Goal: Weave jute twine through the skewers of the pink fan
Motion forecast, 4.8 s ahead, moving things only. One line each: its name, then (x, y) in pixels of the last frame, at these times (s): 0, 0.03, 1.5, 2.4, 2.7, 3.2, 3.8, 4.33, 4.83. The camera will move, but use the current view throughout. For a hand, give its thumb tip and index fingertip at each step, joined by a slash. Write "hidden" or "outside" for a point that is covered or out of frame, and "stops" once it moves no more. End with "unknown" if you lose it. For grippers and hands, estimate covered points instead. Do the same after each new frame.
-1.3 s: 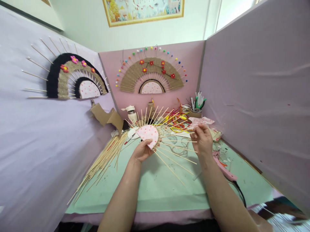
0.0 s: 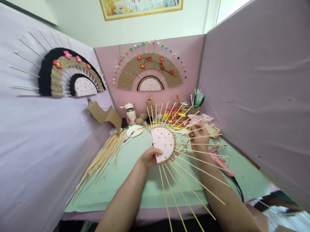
pink polka-dot fan with skewers: (164, 143) (164, 143) (150, 134) (169, 151) (168, 148) (166, 147) (165, 147) (164, 145) (152, 136)
left hand: (163, 153)/(173, 145) (162, 153)/(173, 144) (151, 141)/(156, 134) (161, 159)/(179, 154) (162, 156)/(177, 147) (159, 157)/(176, 148) (160, 158)/(175, 150) (160, 156)/(173, 142) (151, 143)/(159, 132)
right hand: (192, 125)/(196, 126) (191, 125)/(196, 126) (198, 126)/(202, 123) (187, 127)/(191, 127) (190, 126)/(194, 127) (190, 126)/(194, 127) (191, 126)/(195, 127) (192, 126)/(197, 127) (199, 126)/(203, 125)

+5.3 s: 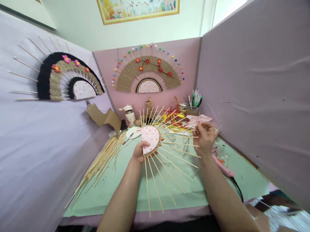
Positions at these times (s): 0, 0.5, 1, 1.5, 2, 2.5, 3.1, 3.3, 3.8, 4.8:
pink polka-dot fan with skewers: (152, 139) (170, 152) (169, 151) (165, 148) (155, 140) (152, 140) (153, 141) (158, 147) (162, 151) (163, 146)
jute twine strand: (186, 138) (187, 138) (186, 138) (185, 138) (185, 137) (187, 136) (187, 138) (184, 137) (180, 135) (176, 140)
left hand: (150, 145)/(158, 135) (162, 163)/(177, 149) (163, 157)/(178, 149) (159, 157)/(173, 145) (153, 147)/(163, 135) (149, 146)/(159, 136) (149, 149)/(161, 137) (151, 155)/(166, 141) (154, 158)/(173, 151) (159, 152)/(172, 145)
right hand: (198, 126)/(204, 124) (190, 126)/(195, 127) (189, 127)/(193, 128) (189, 127)/(194, 127) (194, 126)/(198, 126) (199, 125)/(204, 122) (194, 125)/(199, 125) (188, 127)/(192, 127) (181, 131)/(183, 130) (171, 138)/(172, 140)

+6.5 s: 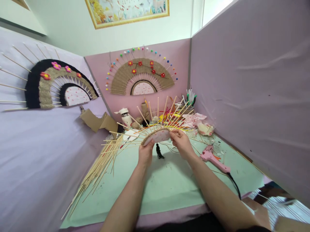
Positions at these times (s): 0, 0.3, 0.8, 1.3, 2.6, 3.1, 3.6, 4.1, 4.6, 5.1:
pink polka-dot fan with skewers: (157, 135) (152, 136) (129, 136) (115, 143) (125, 146) (123, 145) (126, 148) (126, 148) (124, 142) (131, 141)
jute twine strand: (171, 142) (169, 141) (166, 136) (162, 140) (154, 149) (161, 141) (166, 136) (166, 134) (161, 140) (153, 159)
left hand: (155, 140)/(152, 134) (151, 139)/(148, 134) (127, 136)/(124, 132) (111, 142)/(109, 139) (119, 142)/(121, 139) (118, 141)/(118, 140) (122, 143)/(122, 140) (122, 143)/(122, 140) (120, 142)/(119, 139) (127, 142)/(126, 139)
right hand: (170, 132)/(172, 132) (168, 134)/(166, 132) (171, 134)/(171, 135) (170, 135)/(172, 137) (162, 148)/(157, 152) (168, 140)/(170, 145) (175, 133)/(174, 135) (174, 131)/(173, 134) (168, 139)/(169, 142) (156, 167)/(158, 170)

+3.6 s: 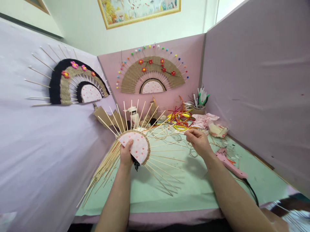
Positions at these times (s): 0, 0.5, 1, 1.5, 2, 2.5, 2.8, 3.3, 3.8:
pink polka-dot fan with skewers: (136, 145) (137, 145) (134, 139) (141, 138) (136, 137) (135, 137) (137, 138) (140, 139) (139, 139)
jute twine strand: (176, 135) (177, 134) (172, 138) (163, 157) (163, 153) (172, 137) (176, 134) (179, 131) (178, 132)
right hand: (186, 133)/(185, 135) (186, 131)/(184, 133) (179, 138)/(179, 141) (166, 165)/(168, 169) (167, 159)/(167, 163) (179, 138)/(178, 135) (183, 133)/(184, 132) (188, 130)/(186, 128) (187, 130)/(186, 129)

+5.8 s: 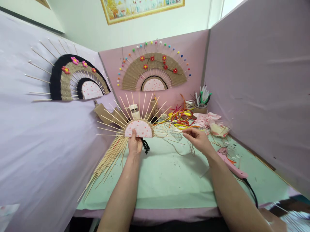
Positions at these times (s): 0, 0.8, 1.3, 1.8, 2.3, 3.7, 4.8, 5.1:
pink polka-dot fan with skewers: (139, 128) (143, 129) (140, 128) (147, 131) (145, 131) stops
jute twine strand: (175, 135) (181, 132) (176, 136) (161, 151) (161, 151) (178, 143) (187, 134) (187, 133)
left hand: (134, 129)/(133, 126) (138, 129)/(137, 126) (136, 129)/(134, 126) (141, 130)/(141, 128) (139, 131)/(140, 128) (144, 131)/(142, 127) (148, 132)/(146, 129) (147, 132)/(144, 129)
right hand: (184, 134)/(182, 132) (190, 129)/(187, 127) (184, 132)/(183, 134) (162, 162)/(161, 164) (164, 155)/(163, 152) (187, 128)/(187, 129) (200, 125)/(200, 121) (199, 126)/(197, 124)

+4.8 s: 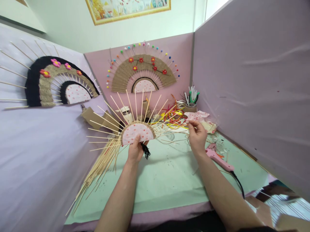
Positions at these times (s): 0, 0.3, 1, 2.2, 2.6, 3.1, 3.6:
pink polka-dot fan with skewers: (137, 133) (136, 133) (137, 133) (144, 134) stops
jute twine strand: (178, 134) (178, 133) (155, 152) (165, 148) stops
left hand: (140, 135)/(138, 132) (138, 135)/(136, 131) (138, 134)/(138, 131) (147, 137)/(145, 133) (144, 136)/(143, 132) stops
right hand: (190, 124)/(189, 121) (189, 125)/(187, 123) (158, 159)/(155, 163) (163, 142)/(162, 133) (164, 141)/(164, 135) (163, 141)/(161, 141) (172, 133)/(169, 136)

